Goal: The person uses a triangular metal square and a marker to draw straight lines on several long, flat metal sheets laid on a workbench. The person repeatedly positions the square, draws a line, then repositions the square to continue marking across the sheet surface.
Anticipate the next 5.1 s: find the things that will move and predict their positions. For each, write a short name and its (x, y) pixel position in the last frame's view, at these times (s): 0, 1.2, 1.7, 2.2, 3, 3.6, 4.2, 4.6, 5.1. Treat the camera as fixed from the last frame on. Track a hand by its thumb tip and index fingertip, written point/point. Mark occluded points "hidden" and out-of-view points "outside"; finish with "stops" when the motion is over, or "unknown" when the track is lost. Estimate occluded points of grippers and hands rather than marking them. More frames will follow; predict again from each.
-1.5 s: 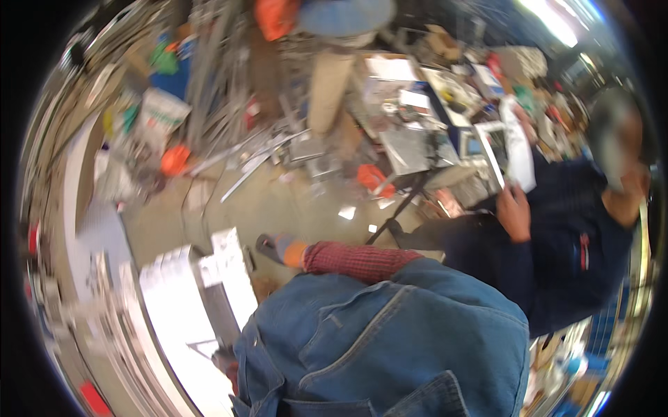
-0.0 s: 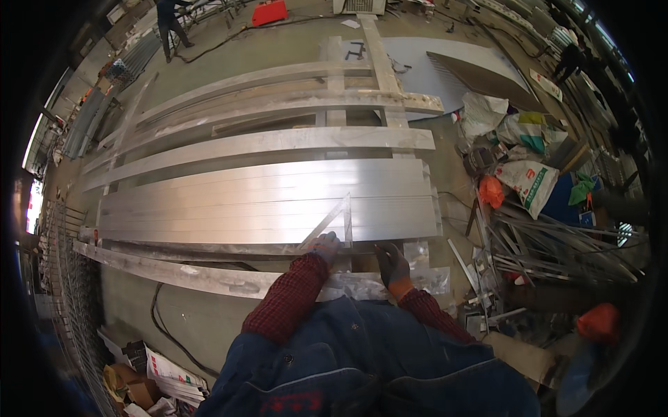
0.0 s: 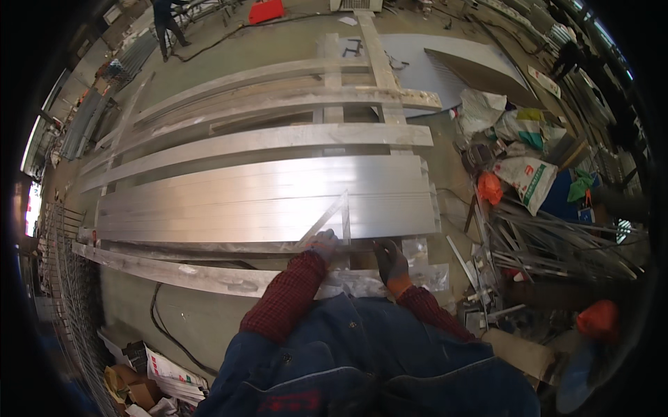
triangular metal square: (333, 223) (335, 228) (335, 227) (336, 228) (336, 227) (336, 228) (336, 227) (334, 227) (315, 229)
small red marker: hidden (380, 239) (378, 238) (371, 236) (357, 217) (356, 216) (358, 228) (360, 238) (362, 250)
left hand: (329, 251)/(333, 243) (331, 246)/(331, 242) (330, 247)/(330, 243) (330, 247)/(331, 242) (332, 248)/(332, 242) (333, 248)/(333, 242) (333, 248)/(332, 242) (329, 247)/(331, 242) (311, 246)/(315, 240)
right hand: (377, 248)/(381, 241) (380, 242)/(379, 237) (377, 242)/(375, 236) (366, 237)/(366, 230) (355, 217)/(356, 211) (354, 215)/(354, 209) (356, 228)/(355, 223) (359, 253)/(358, 250) (356, 250)/(357, 247)

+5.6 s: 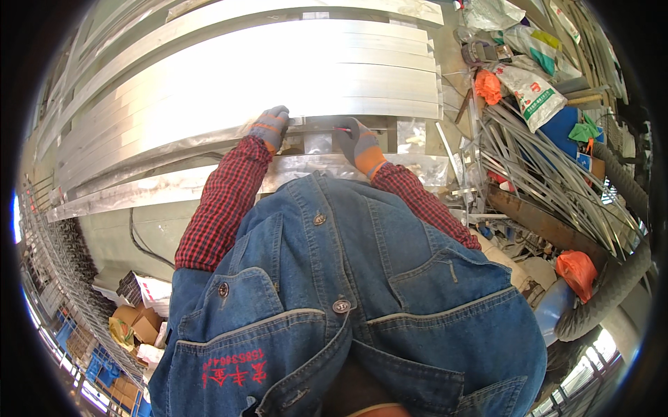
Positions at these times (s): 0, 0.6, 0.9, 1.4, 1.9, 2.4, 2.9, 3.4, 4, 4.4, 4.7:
small red marker: (343, 129) (344, 128) (341, 124) hidden hidden hidden hidden (331, 129) (324, 96) (318, 95) (321, 109)
left hand: (283, 125)/(286, 116) (285, 126)/(286, 118) (285, 125)/(287, 118) (284, 126)/(287, 118) (284, 128)/(289, 118) (285, 127)/(289, 118) (285, 126)/(287, 118) (288, 126)/(288, 120) (288, 129)/(299, 123) stops
right hand: (337, 130)/(339, 125) (336, 129)/(337, 125) (335, 125)/(334, 119) (322, 107)/(318, 93) (316, 94)/(314, 84) (315, 94)/(313, 84) (321, 120)/(316, 112) (327, 131)/(325, 128) (322, 98)/(323, 88) (319, 97)/(318, 87) (321, 113)/(320, 103)

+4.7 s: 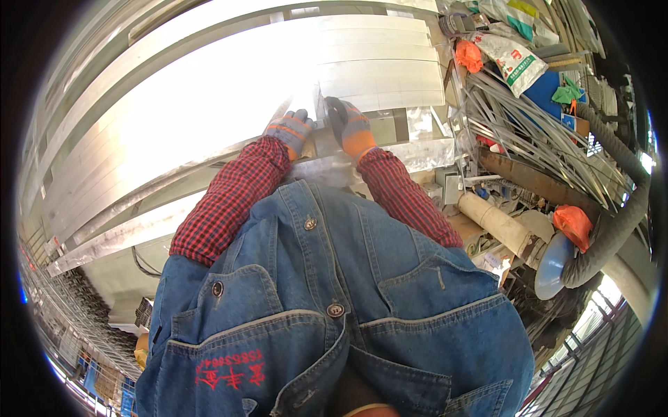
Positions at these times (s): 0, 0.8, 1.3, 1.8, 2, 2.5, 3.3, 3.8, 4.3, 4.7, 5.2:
triangular metal square: (305, 104) (275, 111) (274, 111) (275, 111) (275, 112) (276, 112) (274, 113) (275, 113) (273, 114) (253, 118) (253, 118)
small red marker: (332, 107) (330, 135) (327, 133) (324, 131) (324, 130) (321, 126) hidden hidden hidden hidden hidden
left hand: (300, 133)/(308, 125) (279, 134)/(280, 127) (278, 136)/(279, 128) (278, 136)/(280, 129) (277, 136)/(280, 129) (277, 137)/(281, 129) (275, 139)/(279, 129) (276, 139)/(279, 129) (270, 137)/(274, 130) (255, 141)/(256, 133) (255, 140)/(256, 133)
right hand: (333, 111)/(330, 101) (324, 137)/(326, 133) (321, 134)/(321, 134) (319, 133)/(319, 129) (320, 132)/(318, 128) (319, 129)/(316, 119) (302, 111)/(292, 95) (303, 119)/(294, 106) (309, 145)/(312, 141) (301, 142)/(305, 141) (299, 144)/(302, 141)

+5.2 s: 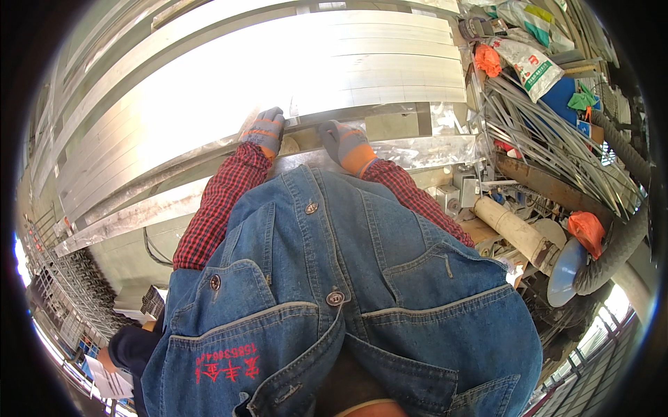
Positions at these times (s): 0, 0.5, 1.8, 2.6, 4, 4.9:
triangular metal square: (279, 105) (278, 106) (280, 106) (279, 106) (253, 112) (253, 113)
left hand: (280, 127)/(281, 120) (278, 127)/(280, 117) (277, 129)/(281, 118) (278, 130)/(281, 120) (254, 135)/(255, 125) (254, 137)/(256, 127)
right hand: (324, 132)/(327, 130) (322, 132)/(326, 130) (311, 112)/(299, 97) (304, 105)/(293, 93) (308, 141)/(307, 140) (305, 138)/(306, 136)

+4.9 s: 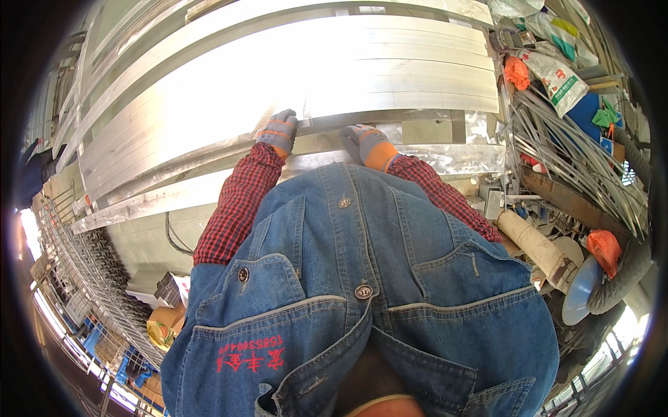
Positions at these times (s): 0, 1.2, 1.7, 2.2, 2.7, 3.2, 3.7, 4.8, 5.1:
triangular metal square: (292, 107) (295, 107) (296, 107) (298, 107) (299, 106) (294, 107) (270, 110) (279, 100) (281, 100)
left hand: (292, 130)/(294, 121) (295, 129)/(296, 120) (295, 129)/(298, 120) (297, 128)/(300, 119) (297, 129)/(301, 119) (289, 130)/(292, 121) (274, 137)/(278, 125) (286, 127)/(286, 123) (285, 128)/(287, 123)
right hand: (343, 136)/(343, 134) (336, 129)/(330, 116) (322, 106)/(312, 90) (323, 105)/(313, 90) (323, 119)/(318, 107) (332, 145)/(332, 142) (346, 146)/(349, 144) (311, 157)/(316, 152) (322, 145)/(325, 140)

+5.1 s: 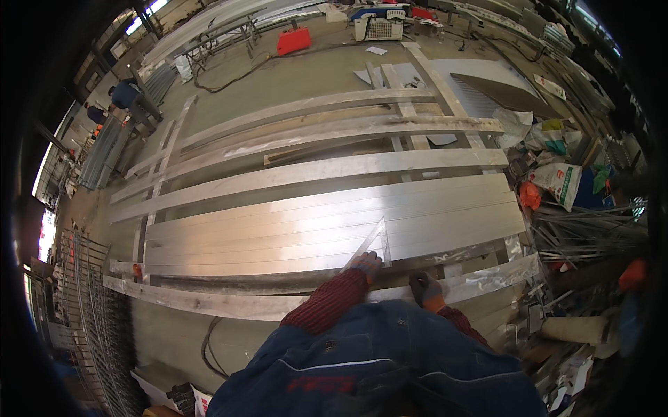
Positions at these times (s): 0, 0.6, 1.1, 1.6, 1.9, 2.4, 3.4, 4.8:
right hand: (411, 279)/(412, 276) (406, 265)/(406, 260) (410, 261)/(412, 258) (408, 261)/(409, 258) (408, 262)/(409, 258) (407, 262)/(407, 258) (404, 262)/(403, 257) (393, 248)/(386, 237)

